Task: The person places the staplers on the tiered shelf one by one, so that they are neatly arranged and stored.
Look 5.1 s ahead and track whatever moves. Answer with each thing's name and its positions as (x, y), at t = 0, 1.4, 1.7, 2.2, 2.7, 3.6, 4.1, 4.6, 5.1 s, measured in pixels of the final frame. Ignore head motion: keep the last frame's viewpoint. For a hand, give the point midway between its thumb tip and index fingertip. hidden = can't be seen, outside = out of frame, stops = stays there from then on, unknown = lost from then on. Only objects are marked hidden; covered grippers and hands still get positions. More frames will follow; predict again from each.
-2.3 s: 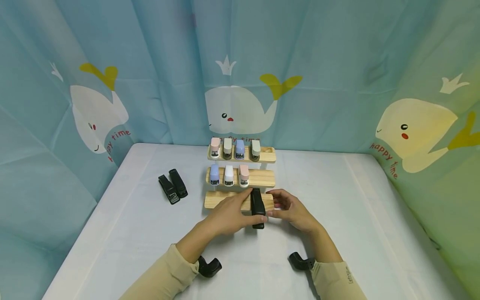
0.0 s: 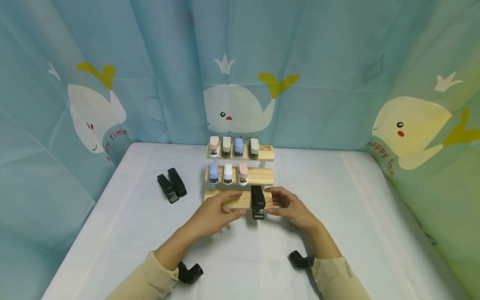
left hand: (253, 202) (194, 175) (182, 169) (176, 173) (175, 180) (174, 183) (172, 180) (171, 177) (170, 175)

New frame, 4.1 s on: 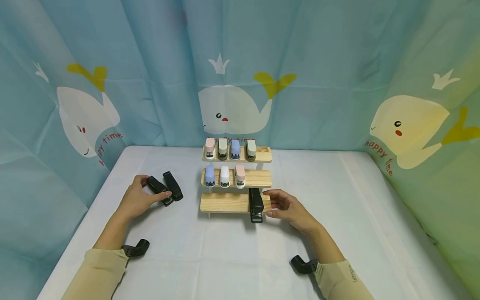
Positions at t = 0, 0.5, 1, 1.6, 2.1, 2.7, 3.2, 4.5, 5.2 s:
black stapler: (160, 191) (159, 189) (157, 186) (159, 183) (165, 183) (177, 188) (186, 192) (206, 212) (221, 215)
left hand: (167, 183) (167, 181) (165, 178) (166, 176) (174, 178) (186, 183) (195, 188) (218, 206) (234, 208)

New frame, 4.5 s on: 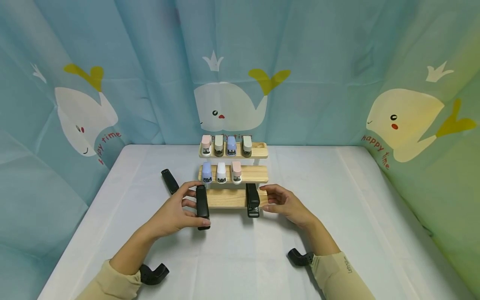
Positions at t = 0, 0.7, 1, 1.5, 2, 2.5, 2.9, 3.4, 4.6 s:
black stapler: (203, 207) (217, 209) (221, 211) (226, 210) (228, 209) (228, 208) (228, 208) (229, 207) (233, 201)
left hand: (215, 202) (231, 203) (235, 205) (241, 205) (242, 204) (241, 203) (240, 202) (240, 199) (242, 192)

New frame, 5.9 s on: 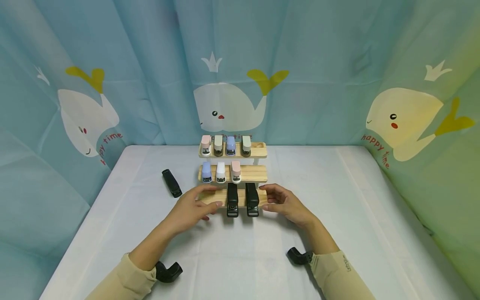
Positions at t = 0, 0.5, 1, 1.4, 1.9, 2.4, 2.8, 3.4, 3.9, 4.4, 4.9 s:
left hand: (229, 196) (218, 196) (204, 190) (191, 181) (180, 178) (180, 178) (180, 178) (180, 181) (178, 179) (180, 179) (184, 181)

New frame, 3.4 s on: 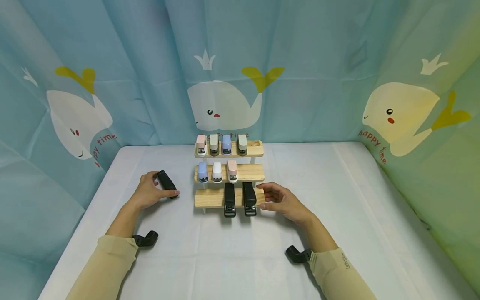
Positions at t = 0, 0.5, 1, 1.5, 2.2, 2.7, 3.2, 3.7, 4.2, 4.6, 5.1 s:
black stapler: (167, 183) (166, 183) (167, 183) (171, 186) (174, 187) (176, 190) (180, 193) (184, 198) (192, 201) (198, 203) (205, 203)
left hand: (177, 181) (174, 179) (176, 180) (180, 182) (182, 183) (185, 186) (188, 190) (194, 196) (202, 200) (209, 202) (215, 203)

